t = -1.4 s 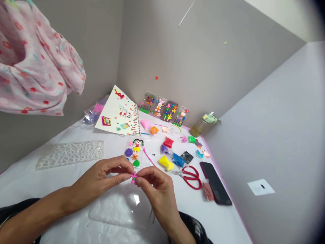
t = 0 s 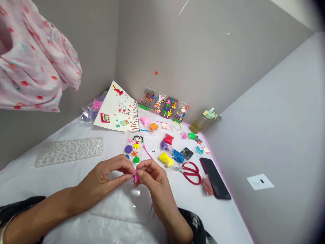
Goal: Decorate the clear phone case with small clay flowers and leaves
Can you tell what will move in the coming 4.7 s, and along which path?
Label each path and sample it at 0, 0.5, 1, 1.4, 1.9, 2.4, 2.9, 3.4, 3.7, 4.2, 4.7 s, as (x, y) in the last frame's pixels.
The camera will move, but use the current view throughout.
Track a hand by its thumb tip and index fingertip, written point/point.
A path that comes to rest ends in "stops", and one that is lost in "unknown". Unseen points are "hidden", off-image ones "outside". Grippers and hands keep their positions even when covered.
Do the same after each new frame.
left hand: (129, 173)/(134, 176) (129, 171)/(134, 175) (130, 166)/(132, 165) (131, 171)/(132, 175) (132, 171)/(133, 176) (133, 171)/(134, 171) (133, 171)/(130, 177) (134, 174)/(131, 170) (134, 174)/(131, 175) (133, 175)/(133, 169) (132, 172)/(131, 169)
right hand: (134, 170)/(136, 170) (136, 169)/(136, 168) (136, 169)/(138, 171) (135, 169)/(137, 172) (133, 171)/(136, 172) (128, 175)/(135, 173) (129, 175)/(134, 173) (131, 175)/(134, 176) (131, 174)/(133, 175) (132, 172)/(134, 176) (125, 178)/(132, 179)

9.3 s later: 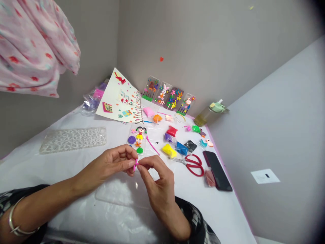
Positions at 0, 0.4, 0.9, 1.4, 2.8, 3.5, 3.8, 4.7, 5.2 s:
right hand: (139, 164)/(135, 168) (140, 164)/(134, 167) (140, 165)/(140, 166) (140, 164)/(137, 169) (142, 163)/(139, 171) (139, 164)/(137, 167) (140, 164)/(137, 168) (144, 162)/(142, 161) (140, 165)/(138, 168)

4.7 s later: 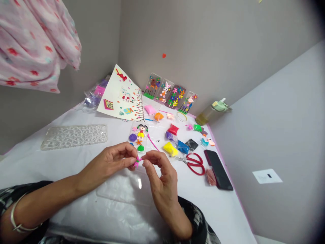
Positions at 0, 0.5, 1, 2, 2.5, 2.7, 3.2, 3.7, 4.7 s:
right hand: (145, 160)/(143, 159) (142, 163)/(139, 166) (141, 163)/(138, 166) (143, 161)/(140, 163) (138, 163)/(141, 162) (142, 159)/(140, 162) (141, 159)/(145, 164) (138, 162)/(140, 163) (134, 164)/(138, 166)

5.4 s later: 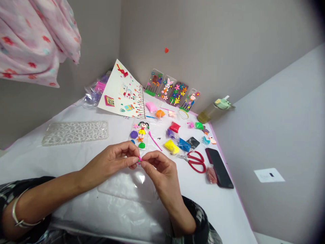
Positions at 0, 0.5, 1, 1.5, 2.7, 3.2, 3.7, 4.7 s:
right hand: (139, 161)/(141, 161) (140, 158)/(140, 162) (144, 156)/(141, 159) (139, 161)/(140, 160) (140, 157)/(143, 160) (137, 159)/(140, 162) (141, 156)/(142, 158) (144, 155)/(142, 156)

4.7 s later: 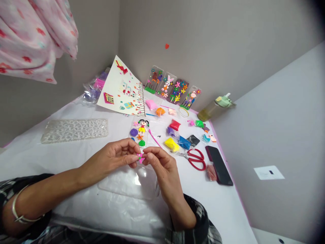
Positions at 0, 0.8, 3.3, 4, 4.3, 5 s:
small pink clay flower: (141, 157) (140, 160) (146, 118) (145, 120) stops
left hand: (141, 155)/(139, 156) (140, 156)/(138, 158) (146, 116)/(145, 120) (144, 116)/(142, 120) (144, 116)/(143, 121) (143, 118)/(145, 122)
right hand: (144, 152)/(142, 153) (139, 157)/(142, 157) (143, 146)/(139, 147) (143, 148)/(141, 148) (149, 142)/(144, 142) (143, 148)/(140, 146)

